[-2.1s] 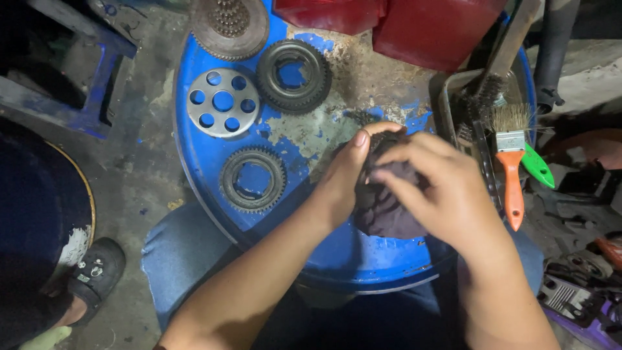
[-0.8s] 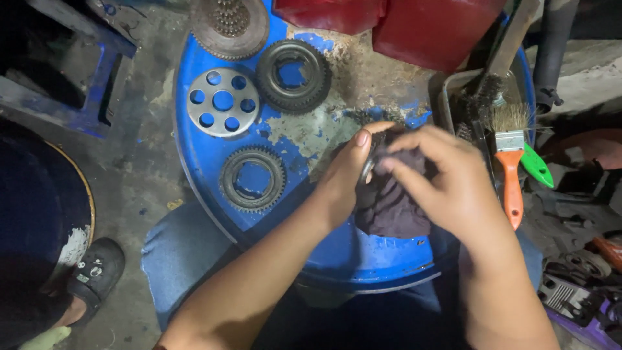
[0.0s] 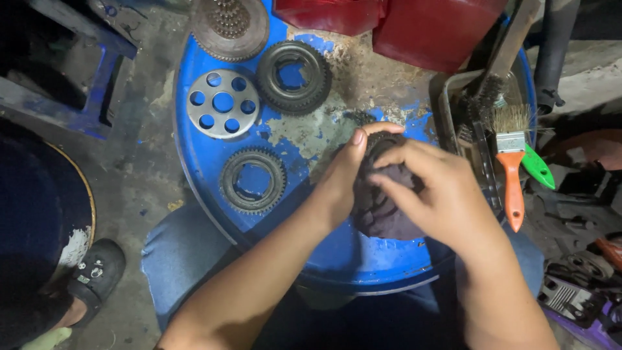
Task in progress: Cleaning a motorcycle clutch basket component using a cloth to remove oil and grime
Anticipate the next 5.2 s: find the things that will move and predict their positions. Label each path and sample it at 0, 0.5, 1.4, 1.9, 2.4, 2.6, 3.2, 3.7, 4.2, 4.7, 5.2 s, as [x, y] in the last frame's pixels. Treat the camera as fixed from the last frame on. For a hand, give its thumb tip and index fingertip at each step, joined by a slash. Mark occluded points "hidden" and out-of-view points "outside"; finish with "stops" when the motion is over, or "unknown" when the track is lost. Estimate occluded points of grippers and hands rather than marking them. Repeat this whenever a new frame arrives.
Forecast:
dark purple cloth rag: [389, 202] [389, 201] [389, 201] [390, 201] [388, 204] [396, 194] [390, 197] [393, 197] stops
left hand: [355, 133]/[401, 133] [347, 131]/[401, 133] [352, 129]/[400, 133] [352, 129]/[399, 133] [354, 131]/[400, 133] [355, 127]/[393, 124] [352, 129]/[405, 137] [352, 130]/[389, 126] stops
right hand: [373, 182]/[378, 170] [372, 183]/[380, 167] [368, 185]/[375, 171] [371, 181]/[378, 170] [367, 184]/[369, 178] [395, 148]/[407, 145] [381, 157]/[390, 151] [389, 150]/[401, 147] [394, 148]/[403, 145] [398, 146]/[405, 143] [392, 149]/[399, 145]

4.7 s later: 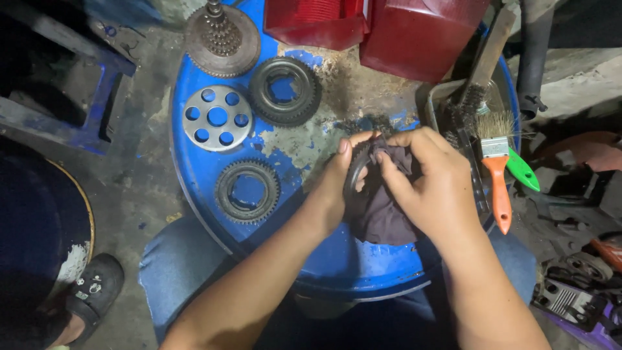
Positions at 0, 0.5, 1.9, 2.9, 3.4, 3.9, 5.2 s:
dark purple cloth rag: [385, 199] [384, 201] [377, 211] [379, 213] [388, 212] [391, 210] [391, 204]
left hand: [343, 139]/[377, 135] [341, 138]/[374, 135] [343, 137]/[387, 141] [338, 138]/[383, 142] [333, 136]/[380, 134] [339, 139]/[380, 135] [330, 154]/[380, 140]
right hand: [384, 154]/[391, 152] [378, 157]/[385, 153] [355, 192]/[357, 184] [372, 194]/[376, 179] [402, 214]/[405, 191] [400, 236]/[415, 207] [392, 234]/[405, 200]

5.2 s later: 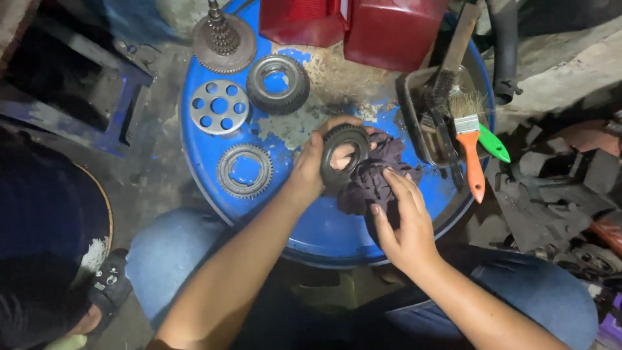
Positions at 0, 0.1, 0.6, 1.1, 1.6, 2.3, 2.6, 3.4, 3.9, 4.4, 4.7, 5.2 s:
dark toothed steel ring gear: [344, 156] [344, 156] [347, 157] [348, 157] [339, 151] [353, 159] [358, 156] stops
dark purple cloth rag: [374, 180] [374, 180] [374, 180] [372, 183] [378, 167] [371, 179] [362, 182] [363, 181] [363, 184] [362, 184] [365, 180] [361, 186]
left hand: [313, 128]/[359, 119] [316, 128]/[362, 120] [322, 133]/[364, 128] [323, 125]/[367, 119] [307, 106]/[355, 106] [329, 128]/[375, 122] [327, 131]/[379, 129] [333, 130]/[382, 129] [337, 128]/[384, 128] stops
right hand: [376, 206]/[386, 174] [374, 208]/[385, 175] [376, 209]/[385, 176] [374, 195]/[376, 172] [390, 138]/[394, 118] [375, 147]/[383, 138] [358, 170]/[352, 160] [360, 164]/[358, 153] [360, 167]/[356, 157] [355, 166]/[351, 157] [365, 157]/[364, 147] [353, 170]/[352, 159]

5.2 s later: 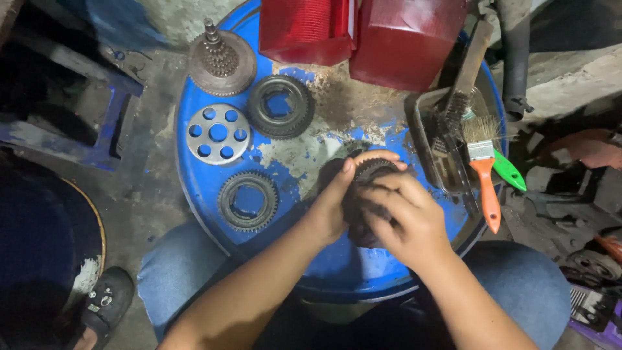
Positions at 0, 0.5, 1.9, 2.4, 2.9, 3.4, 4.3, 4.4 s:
dark purple cloth rag: [370, 220] [373, 216] [379, 211] [381, 208] [377, 216] [387, 206] [392, 211] [389, 214]
left hand: [347, 159]/[394, 155] [348, 158]/[394, 153] [348, 159]/[395, 156] [349, 156]/[396, 154] [355, 155]/[397, 155] [340, 153]/[382, 145] [367, 172]/[407, 162] [365, 186]/[408, 162]
right hand: [362, 204]/[361, 193] [368, 200]/[366, 188] [384, 182]/[387, 173] [386, 178]/[393, 170] [369, 198]/[370, 189] [396, 175]/[402, 166] [399, 177]/[408, 173] [393, 186]/[397, 176]

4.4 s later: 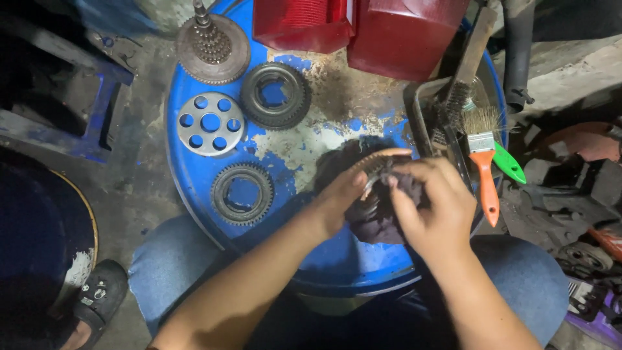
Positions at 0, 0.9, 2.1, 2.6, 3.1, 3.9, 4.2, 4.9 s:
dark purple cloth rag: [387, 207] [393, 208] [379, 208] [372, 217] [391, 205] [382, 212] [376, 214] [383, 212]
left hand: [363, 179]/[407, 154] [356, 171]/[409, 159] [352, 141]/[407, 164] [330, 136]/[394, 141] [346, 146]/[401, 143] [381, 161]/[414, 154] [359, 156]/[406, 152] [335, 138]/[393, 144]
right hand: [392, 178]/[395, 169] [396, 174]/[402, 166] [378, 188]/[380, 180] [368, 214]/[369, 211] [396, 172]/[407, 167] [376, 195]/[383, 184] [370, 206]/[372, 194] [381, 203]/[396, 199]

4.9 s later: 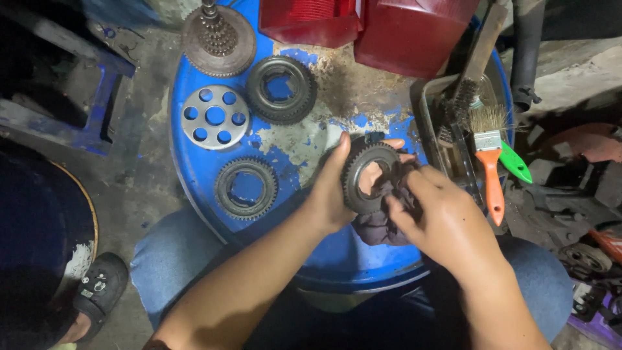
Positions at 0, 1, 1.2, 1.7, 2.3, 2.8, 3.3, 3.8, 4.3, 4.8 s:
dark toothed steel ring gear: [371, 178] [390, 183] [387, 183] [387, 183] [386, 183] [385, 183] [386, 184] [384, 186] [386, 184] [381, 187]
left hand: [342, 134]/[400, 141] [381, 167]/[418, 157] [370, 163]/[417, 158] [373, 161]/[417, 159] [379, 157]/[417, 156] [395, 148]/[419, 153] [391, 155]/[417, 158] [393, 147]/[415, 171] [388, 152]/[423, 153] [380, 147]/[420, 148]
right hand: [387, 201]/[403, 197] [387, 197]/[394, 187] [376, 216]/[380, 204] [383, 205]/[386, 194] [400, 181]/[408, 170] [399, 179]/[405, 170] [396, 181]/[403, 170] [398, 177]/[409, 166] [393, 184]/[401, 176] [393, 182]/[399, 172]

